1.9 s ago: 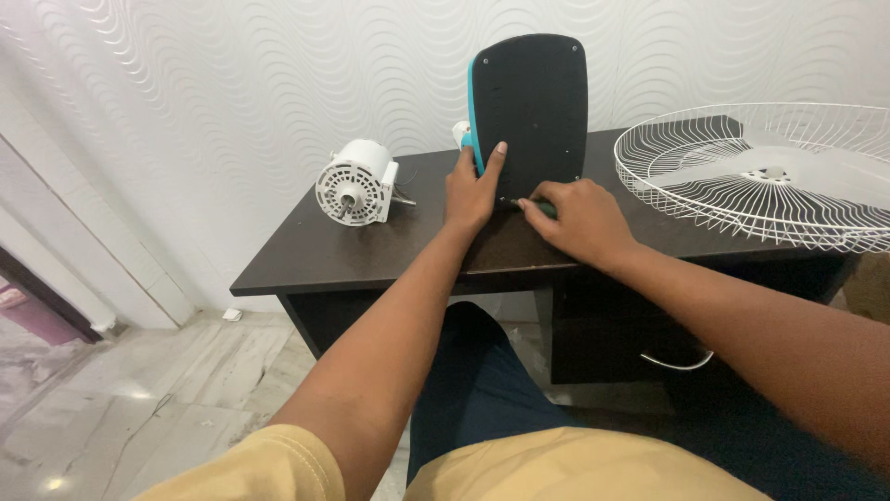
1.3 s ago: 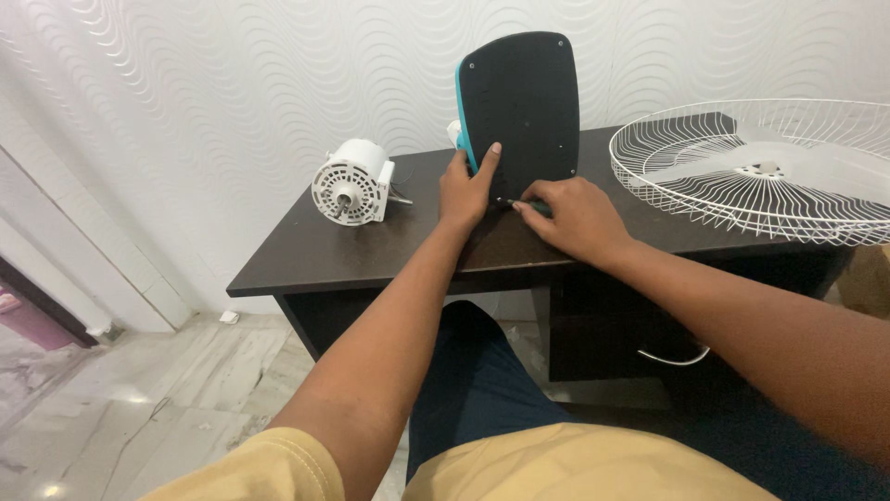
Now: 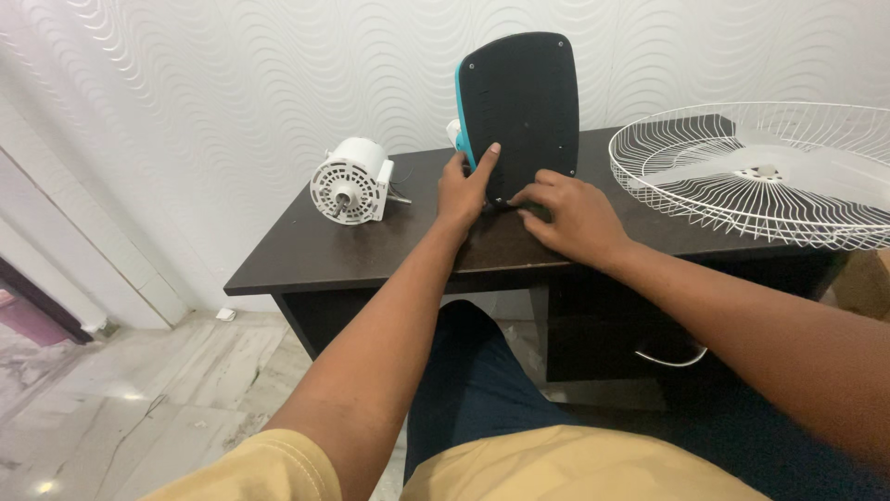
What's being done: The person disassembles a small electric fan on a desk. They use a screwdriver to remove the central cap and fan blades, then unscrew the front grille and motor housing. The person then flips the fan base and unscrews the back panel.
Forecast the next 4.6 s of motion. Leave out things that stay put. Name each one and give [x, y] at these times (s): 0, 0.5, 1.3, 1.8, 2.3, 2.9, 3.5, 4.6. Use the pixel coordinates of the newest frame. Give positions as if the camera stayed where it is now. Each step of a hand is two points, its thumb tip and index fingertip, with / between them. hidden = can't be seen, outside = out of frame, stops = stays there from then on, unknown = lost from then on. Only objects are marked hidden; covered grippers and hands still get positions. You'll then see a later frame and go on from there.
green-handled screwdriver: [527, 207] [530, 207] [527, 204] [521, 203] [521, 184] [500, 201] [500, 201] [533, 168]
left hand: [497, 146]/[488, 166] [495, 146]/[487, 166] [495, 146]/[485, 167] [493, 157]/[483, 166] [489, 170]/[482, 168] [489, 172]/[476, 172] [488, 169]/[482, 165] [481, 189]/[477, 185]
right hand: [523, 218]/[521, 205] [520, 214]/[523, 205] [526, 215]/[519, 202] [522, 213]/[522, 202] [505, 213]/[523, 206] [495, 214]/[500, 202] [497, 212]/[503, 201] [514, 181]/[513, 186]

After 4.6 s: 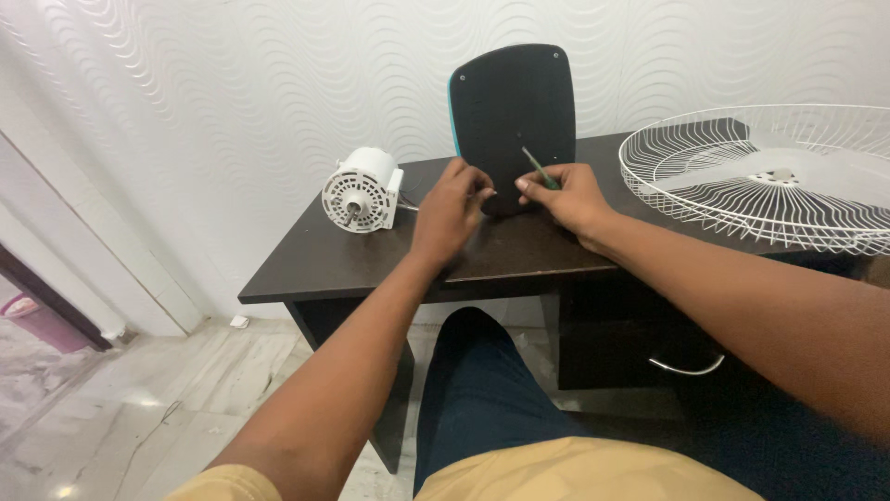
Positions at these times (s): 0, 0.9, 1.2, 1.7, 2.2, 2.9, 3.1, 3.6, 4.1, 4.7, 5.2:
green-handled screwdriver: [542, 171] [558, 160] [601, 153] [694, 150] [691, 143] [683, 160] [688, 163] [683, 173] [688, 159] [567, 187] [585, 189]
white wire fan grille with blades: [773, 177] [773, 177] [773, 177] [776, 170] [758, 165] [756, 166] [755, 167] [755, 167] [757, 166] [748, 162] [748, 162]
small silver screw: [574, 178] [574, 178] [574, 178] [574, 178] [574, 178] [574, 178] [574, 178] [574, 178] [574, 178] [564, 183] [556, 187]
left hand: [490, 193]/[486, 189] [530, 168]/[528, 175] [578, 163]/[575, 167] [679, 250]/[691, 196] [644, 228]/[648, 170] unknown
right hand: [522, 185]/[522, 190] [534, 184]/[533, 168] [587, 172]/[593, 159] [689, 170]/[692, 171] [672, 178]/[674, 172] [679, 194]/[674, 191] [686, 196]/[678, 193] [686, 202]/[678, 199] [683, 188]/[674, 178] [565, 197]/[563, 189] [577, 189]/[579, 189]

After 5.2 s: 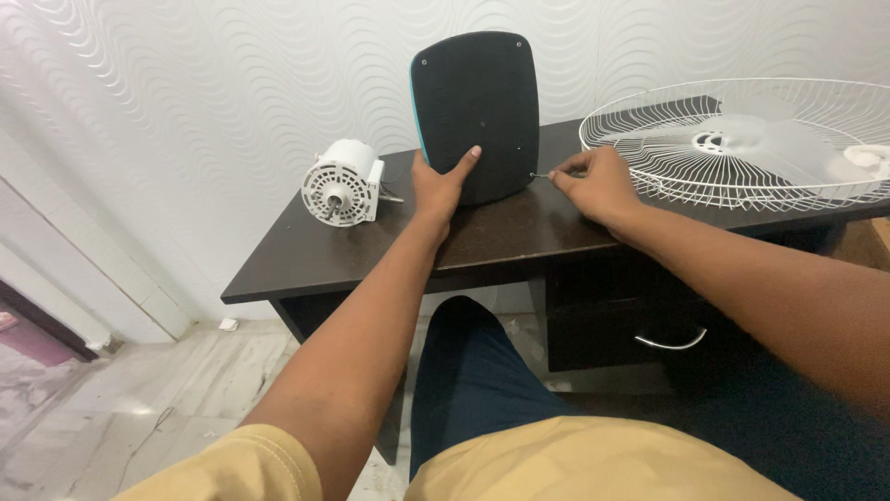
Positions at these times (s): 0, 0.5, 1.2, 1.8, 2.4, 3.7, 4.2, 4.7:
left hand: [478, 151]/[444, 141] [481, 151]/[455, 149] stops

